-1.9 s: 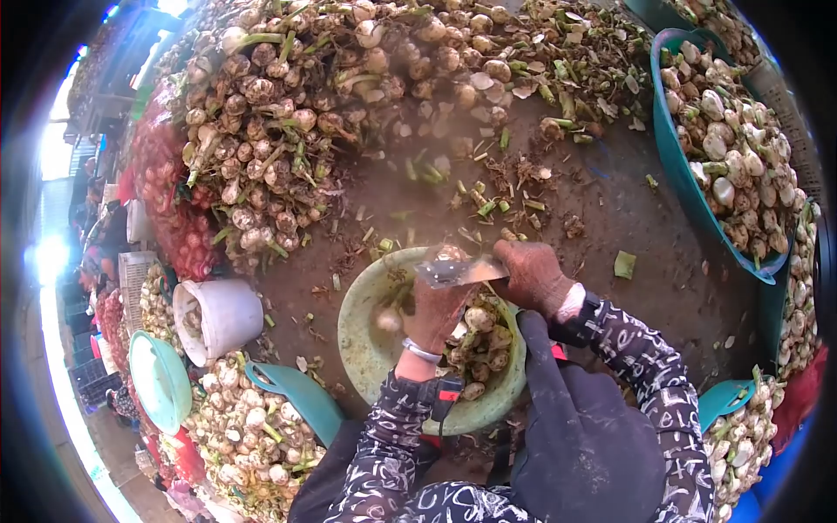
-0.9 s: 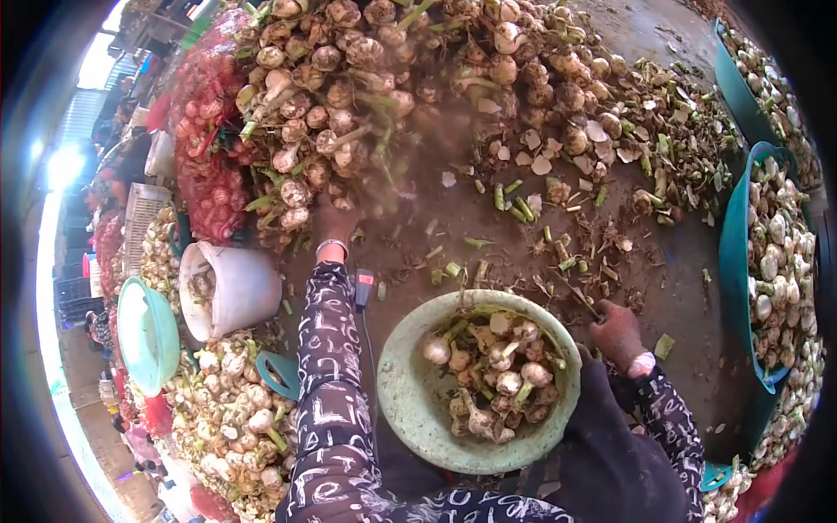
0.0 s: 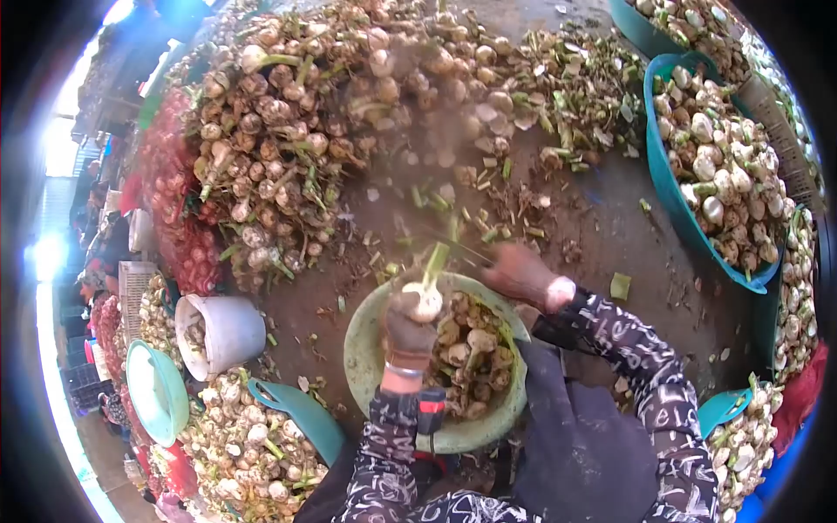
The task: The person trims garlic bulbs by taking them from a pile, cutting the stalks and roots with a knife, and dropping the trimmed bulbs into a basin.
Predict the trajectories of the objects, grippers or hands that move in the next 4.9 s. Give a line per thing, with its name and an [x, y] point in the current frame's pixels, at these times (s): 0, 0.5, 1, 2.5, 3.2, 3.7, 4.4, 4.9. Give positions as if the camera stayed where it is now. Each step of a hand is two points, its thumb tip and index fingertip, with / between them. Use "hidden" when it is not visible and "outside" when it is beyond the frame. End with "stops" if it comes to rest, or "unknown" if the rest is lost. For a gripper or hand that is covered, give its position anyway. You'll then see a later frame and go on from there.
steel knife: [471, 254] [489, 267] [447, 306] [512, 276] [514, 267] [419, 274] [489, 252] [507, 234]
garlic bulb: [422, 301] [442, 279] [439, 288] hidden hidden hidden hidden hidden
garlic bulb: hidden hidden hidden [358, 264] [363, 260] [397, 257] [449, 287] [428, 279]
left hand: [406, 290]/[418, 276] [448, 290]/[433, 262] [460, 300]/[445, 281] [322, 295]/[322, 295] [360, 271]/[355, 250] [419, 273]/[412, 248] [481, 303]/[469, 277] [409, 268]/[422, 263]
right hand: [485, 269]/[489, 262] [500, 289]/[504, 279] [479, 314]/[490, 289] [525, 297]/[527, 284] [530, 290]/[530, 279] [454, 282]/[467, 270] [505, 271]/[517, 257] [513, 265]/[519, 260]

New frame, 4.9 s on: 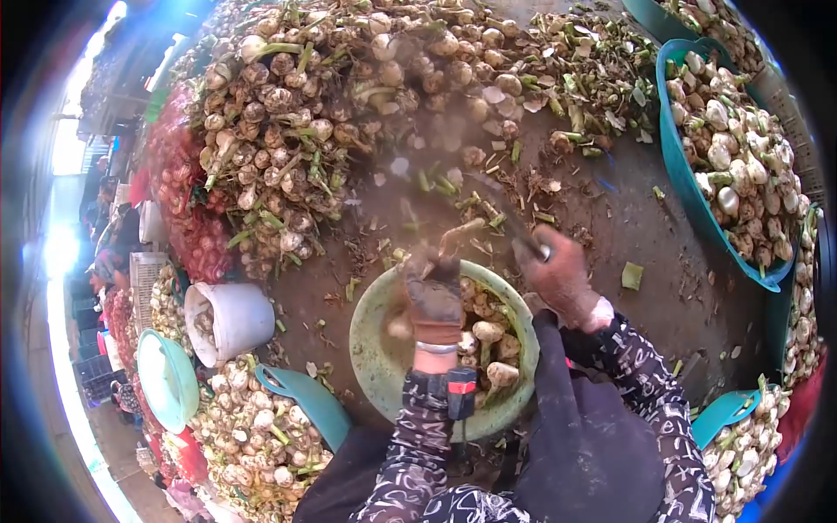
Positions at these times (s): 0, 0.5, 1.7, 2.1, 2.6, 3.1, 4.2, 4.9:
steel knife: [513, 220] [535, 245] [529, 213] [538, 227] [562, 247] [490, 289] [458, 254] hidden
garlic bulb: hidden hidden [504, 255] [475, 264] [488, 313] [474, 275] hidden hidden
garlic bulb: hidden hidden hidden hidden hidden hidden [413, 234] [473, 318]
left hand: [411, 254]/[425, 249] [350, 264]/[331, 243] [483, 282]/[487, 242] [499, 278]/[479, 239] [515, 330]/[500, 276] [497, 303]/[478, 268] [425, 250]/[421, 215] [477, 326]/[465, 286]
right hand: [519, 251]/[525, 246] [549, 273]/[548, 268] [523, 234]/[510, 253] [533, 252]/[541, 248] [564, 259]/[569, 251] [517, 281]/[526, 269] [481, 270]/[491, 255] [546, 255]/[552, 241]

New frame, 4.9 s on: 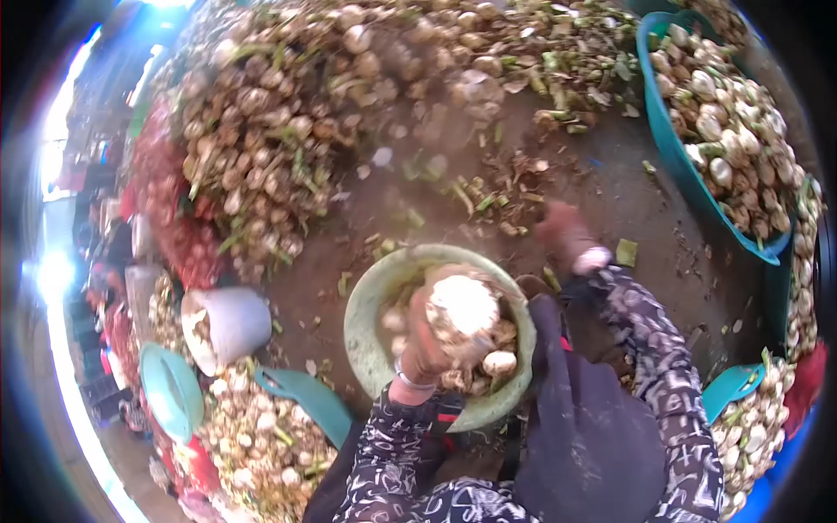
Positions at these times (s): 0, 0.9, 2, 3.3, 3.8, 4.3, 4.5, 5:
steel knife: hidden [461, 227] [440, 190] [558, 203] [505, 225] [522, 236] [504, 237] [490, 229]
garlic bulb: [463, 305] [407, 271] hidden hidden hidden hidden hidden hidden
large garlic bulb with green stalk: hidden hidden [435, 220] [472, 298] [409, 265] [488, 330] [499, 344] [499, 344]
garlic bulb: hidden hidden [323, 207] [323, 207] [323, 207] [323, 207] [323, 207] [357, 221]
left hand: [467, 313]/[453, 273] [385, 263]/[401, 247] [410, 283]/[405, 241] [491, 338]/[476, 279] [429, 246]/[436, 241] [404, 313]/[405, 278] [334, 212]/[308, 203] [369, 227]/[341, 203]
right hand: [536, 235]/[541, 221] [485, 245]/[496, 234] [451, 217]/[460, 215] [564, 225]/[572, 218] [522, 253]/[528, 245] [537, 262]/[538, 253] [519, 260]/[519, 251] [502, 252]/[505, 247]

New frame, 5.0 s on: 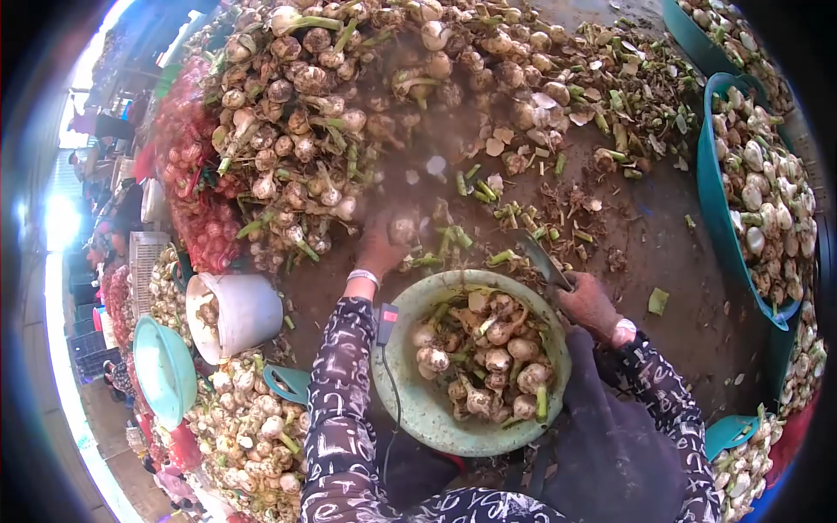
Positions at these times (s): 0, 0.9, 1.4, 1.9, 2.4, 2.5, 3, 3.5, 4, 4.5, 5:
steel knife: [545, 264] [499, 295] [592, 271] [625, 225] [567, 263] [560, 269] [491, 262] [581, 237] [585, 280] [533, 306] [577, 262]
garlic bulb: [402, 230] [486, 274] [508, 300] [464, 301] [498, 415] [498, 415] hidden hidden hidden hidden hidden
garlic bulb: hidden hidden hidden hidden hidden hidden [464, 276] [553, 287] [530, 288] [521, 294] hidden
left hand: [414, 238]/[385, 207] [507, 302]/[494, 277] [535, 326]/[505, 271] [452, 300]/[460, 276] [405, 260]/[381, 241] [413, 271]/[402, 248] [488, 279]/[485, 269] [545, 289]/[540, 260] [555, 303]/[541, 266] [543, 310]/[538, 295] [393, 240]/[363, 214]
right hand: [556, 290]/[556, 284] [537, 310]/[544, 284] [591, 281]/[598, 274] [586, 253]/[588, 254] [578, 289]/[577, 279] [570, 291]/[570, 283] [531, 288]/[536, 268] [569, 274]/[561, 285] [588, 299]/[600, 294] [560, 312]/[569, 293] [584, 285]/[590, 274]

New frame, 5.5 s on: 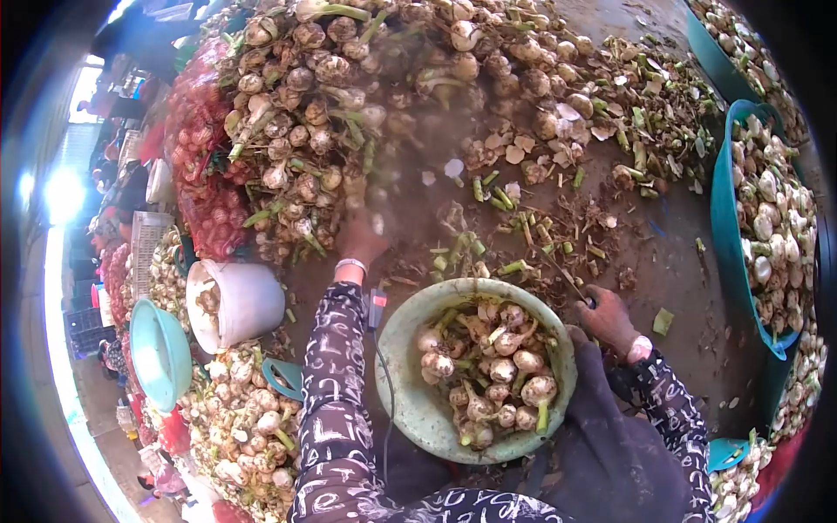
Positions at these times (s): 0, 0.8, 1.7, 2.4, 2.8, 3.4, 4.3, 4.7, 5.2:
steel knife: [570, 281] [510, 298] hidden [594, 251] [583, 279] [560, 259] [572, 286] [535, 334] [541, 324]
garlic bulb: [358, 205] [495, 272] [532, 356] [501, 306] [510, 385] hidden hidden hidden hidden
garlic bulb: hidden hidden hidden hidden hidden [401, 230] [532, 294] [538, 297] [527, 303]
left hand: [384, 234]/[361, 206] [521, 299]/[520, 273] [555, 369]/[544, 321] [483, 285]/[495, 275] [511, 387]/[525, 340] [415, 221]/[418, 223] [542, 317]/[527, 278] [527, 316]/[533, 287] [537, 329]/[536, 310]
right hand: [577, 304]/[587, 290] [545, 315]/[554, 294] [610, 277]/[611, 276] [595, 287]/[596, 273] [597, 307]/[594, 295] [572, 285]/[571, 278] [575, 319]/[574, 315] [573, 349]/[589, 329] [569, 330]/[580, 315]

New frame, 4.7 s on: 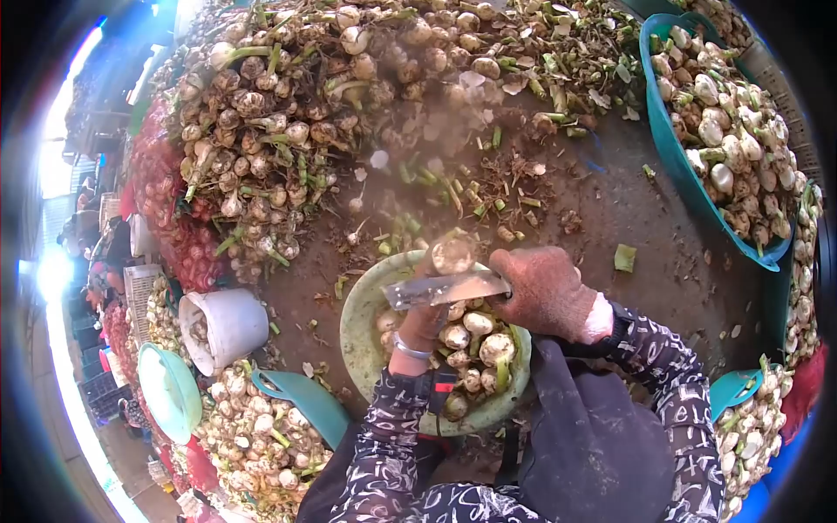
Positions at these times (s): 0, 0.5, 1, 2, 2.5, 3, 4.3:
steel knife: [447, 288] [461, 279] [527, 235] [513, 243] [528, 241] [519, 239] [443, 273]
garlic bulb: hidden hidden hidden [248, 283] [212, 274] hidden hidden
left hand: [442, 273]/[448, 246] [467, 286]/[466, 270] [362, 236]/[336, 200] [256, 288]/[245, 274] [222, 267]/[213, 265] [292, 246]/[280, 237] [434, 286]/[437, 261]
right hand: [493, 296]/[505, 273] [492, 280]/[500, 262] [544, 257]/[543, 244] [525, 267]/[527, 258] [543, 268]/[544, 261] [534, 260]/[537, 250] [486, 265]/[485, 246]

